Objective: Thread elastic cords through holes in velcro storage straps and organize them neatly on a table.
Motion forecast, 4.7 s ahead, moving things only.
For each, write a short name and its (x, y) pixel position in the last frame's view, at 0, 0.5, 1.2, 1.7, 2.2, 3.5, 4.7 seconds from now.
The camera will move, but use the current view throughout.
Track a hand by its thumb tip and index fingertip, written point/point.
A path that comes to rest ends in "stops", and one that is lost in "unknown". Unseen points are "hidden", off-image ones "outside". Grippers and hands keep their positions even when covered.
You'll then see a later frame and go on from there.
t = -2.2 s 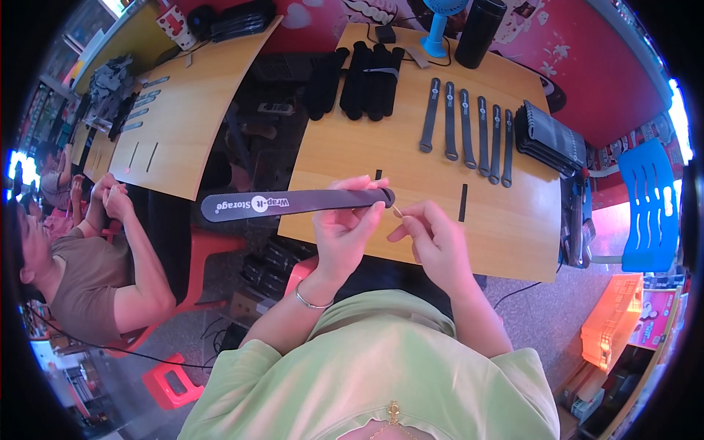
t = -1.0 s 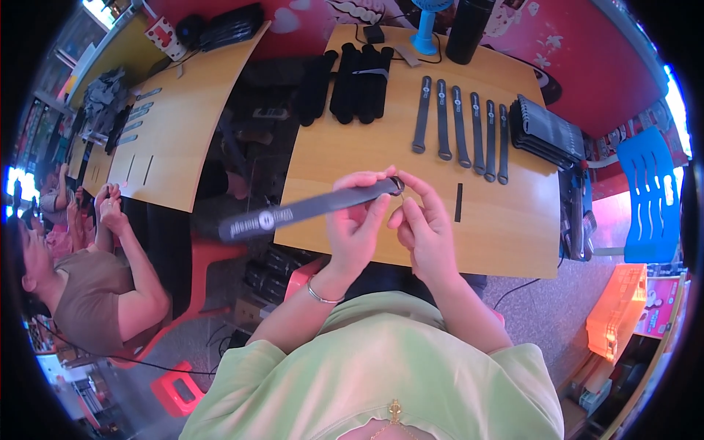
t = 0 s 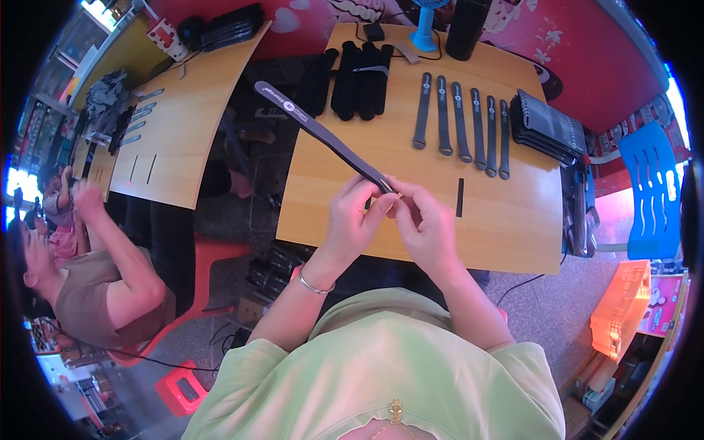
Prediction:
gray velcro strap with white logo: (328, 137) (345, 124) (404, 160) (361, 155) (402, 168) (463, 28) (404, 100)
gray velcro strap with white logo: hidden hidden (395, 231) (366, 228) (385, 230) (384, 197) (362, 162)
left hand: (396, 195)/(390, 189) (403, 196)/(399, 195) (394, 233)/(407, 223) (378, 198)/(388, 164) (396, 208)/(416, 191) (368, 228)/(396, 228) (377, 187)/(390, 162)
right hand: (401, 199)/(394, 179) (412, 191)/(406, 178) (443, 215)/(433, 201) (434, 236)/(434, 196) (404, 195)/(410, 198) (460, 21)/(464, 20) (445, 146)/(430, 130)

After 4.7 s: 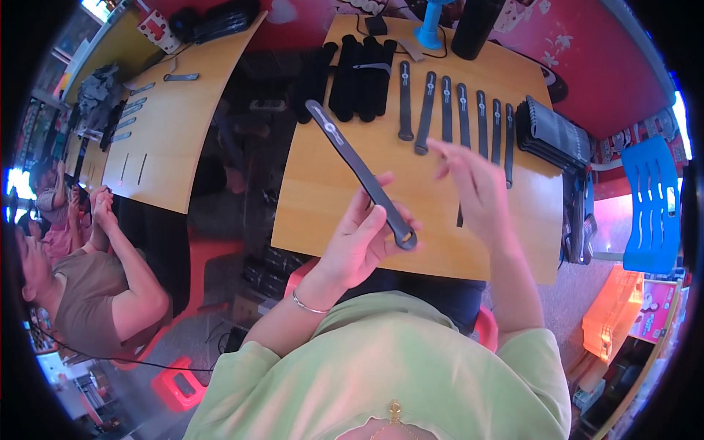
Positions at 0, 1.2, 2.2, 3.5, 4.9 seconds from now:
gray velcro strap with white logo: (363, 174) (324, 197) (343, 193) (362, 152) (381, 163)
thin wooden pick: hidden (424, 223) (417, 209) hidden hidden
left hand: (378, 203)/(392, 174) (413, 214)/(399, 188) (404, 194)/(395, 173) (415, 205)/(399, 181) (402, 212)/(406, 189)
right hand: (453, 160)/(437, 142) (429, 231)/(434, 228) (424, 213)/(428, 207) (424, 212)/(424, 200) (450, 234)/(449, 230)

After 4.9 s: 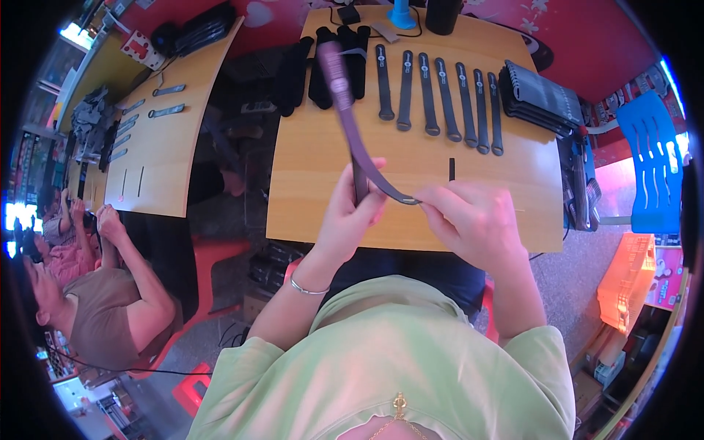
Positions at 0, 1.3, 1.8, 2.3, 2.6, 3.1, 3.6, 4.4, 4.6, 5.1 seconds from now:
gray velcro strap with white logo: (354, 137) (375, 165) (467, 89) (335, 132) (317, 159) (312, 172) stops
gray velcro strap with white logo: (361, 185) hidden (388, 203) (224, 177) (248, 172) (305, 157) (341, 149) (308, 165) (311, 184) (324, 192)
thin wooden pick: hidden hidden (468, 129) (409, 156) (383, 169) (398, 186) (419, 211) (407, 205) (405, 203) (399, 199)
left hand: (384, 186)/(387, 163) (369, 207)/(384, 206) (364, 231)/(377, 234) (236, 206)/(262, 164) (254, 201)/(285, 154) (319, 177)/(334, 152) (383, 191)/(384, 154) (377, 184)/(364, 165) (381, 183)/(371, 166) (378, 178)/(381, 165)
right hand: (435, 202)/(433, 197) (375, 193)/(373, 187) (502, 48)/(506, 59) (350, 136)/(346, 136) (331, 188)/(325, 185) (388, 178)/(393, 152) (400, 214)/(404, 190) (414, 203)/(409, 183) (417, 203)/(409, 185) (411, 204)/(416, 197)

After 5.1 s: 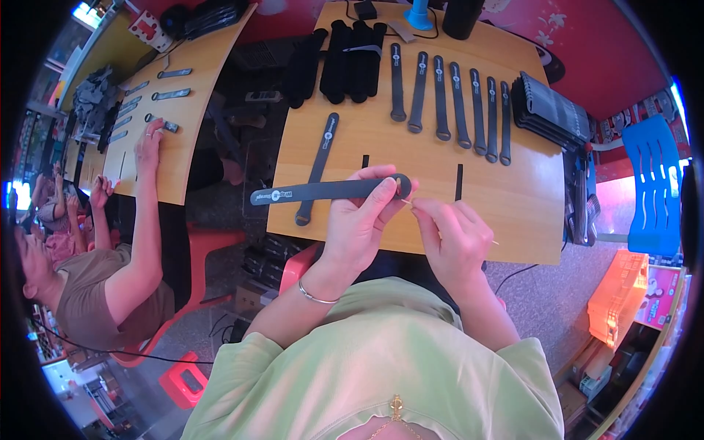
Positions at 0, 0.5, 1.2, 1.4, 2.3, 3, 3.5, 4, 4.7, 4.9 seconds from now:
gray velcro strap with white logo: (332, 190) (329, 194) (326, 203) (327, 207) (319, 210) (335, 132) (354, 139) (364, 135) (382, 155) (387, 155)
thin wooden pick: (408, 202) (410, 200) (400, 193) (398, 191) hidden hidden hidden hidden hidden (567, 164)
left hand: (389, 180)/(392, 166) (395, 183)/(394, 166) (389, 180)/(380, 161) (391, 182)/(381, 162) (390, 186)/(384, 175) (409, 193)/(391, 181) (399, 204)/(392, 203) (411, 216)/(412, 207) (417, 232)/(418, 232) (426, 228)/(428, 225)
right hand: (420, 208)/(426, 202) (423, 207)/(427, 203) (411, 194)/(413, 192) (406, 188)/(405, 192) (418, 193)/(403, 170) (414, 194)/(411, 181) (421, 191)/(420, 183) (436, 226)/(431, 215) (538, 147)/(538, 141) (514, 163)/(520, 145)

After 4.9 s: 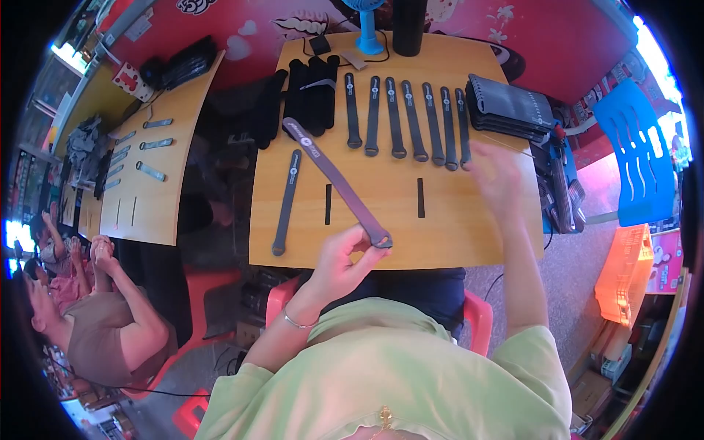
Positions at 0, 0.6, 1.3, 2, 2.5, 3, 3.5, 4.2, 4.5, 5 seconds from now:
gray velcro strap with white logo: (339, 183) (336, 177) (364, 179) (441, 204) (456, 219) (478, 215) (404, 266) (412, 278) (461, 229) (488, 208)
gray velcro strap with white logo: hidden hidden hidden (383, 253) (405, 267) (400, 272) (364, 231) (369, 240) (380, 273) (384, 262)
left hand: (385, 245)/(387, 242) (378, 254)/(383, 248) (364, 251)/(378, 229) (365, 274)/(378, 262) (388, 281)/(393, 290) (373, 298)/(383, 295) (368, 246)/(380, 218) (361, 253)/(376, 258) (379, 275)/(380, 288) (368, 268)/(361, 279)
right hand: (472, 167)/(475, 148) (387, 247)/(386, 238) (362, 268)/(362, 258) (480, 173)/(467, 168) (519, 187)/(502, 187) (559, 182)/(544, 178) (407, 268)/(390, 270) (371, 279)/(358, 265) (475, 214)/(445, 228) (544, 181)/(522, 185)

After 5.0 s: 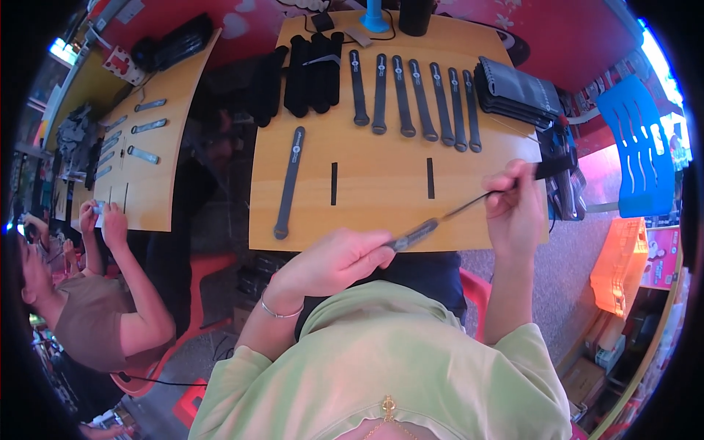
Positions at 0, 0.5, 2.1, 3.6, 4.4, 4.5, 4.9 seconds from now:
gray velcro strap with white logo: (500, 189) (505, 173) (507, 163) stops
gray velcro strap with white logo: (398, 243) (180, 279) (391, 210) (383, 164) stops
left hand: (382, 250)/(373, 261) (234, 340)/(261, 347) (359, 213)/(362, 216) (332, 166)/(330, 157) stops
right hand: (556, 165)/(536, 167) (528, 176)/(514, 149) (446, 199)/(441, 183) (441, 161)/(450, 156) stops

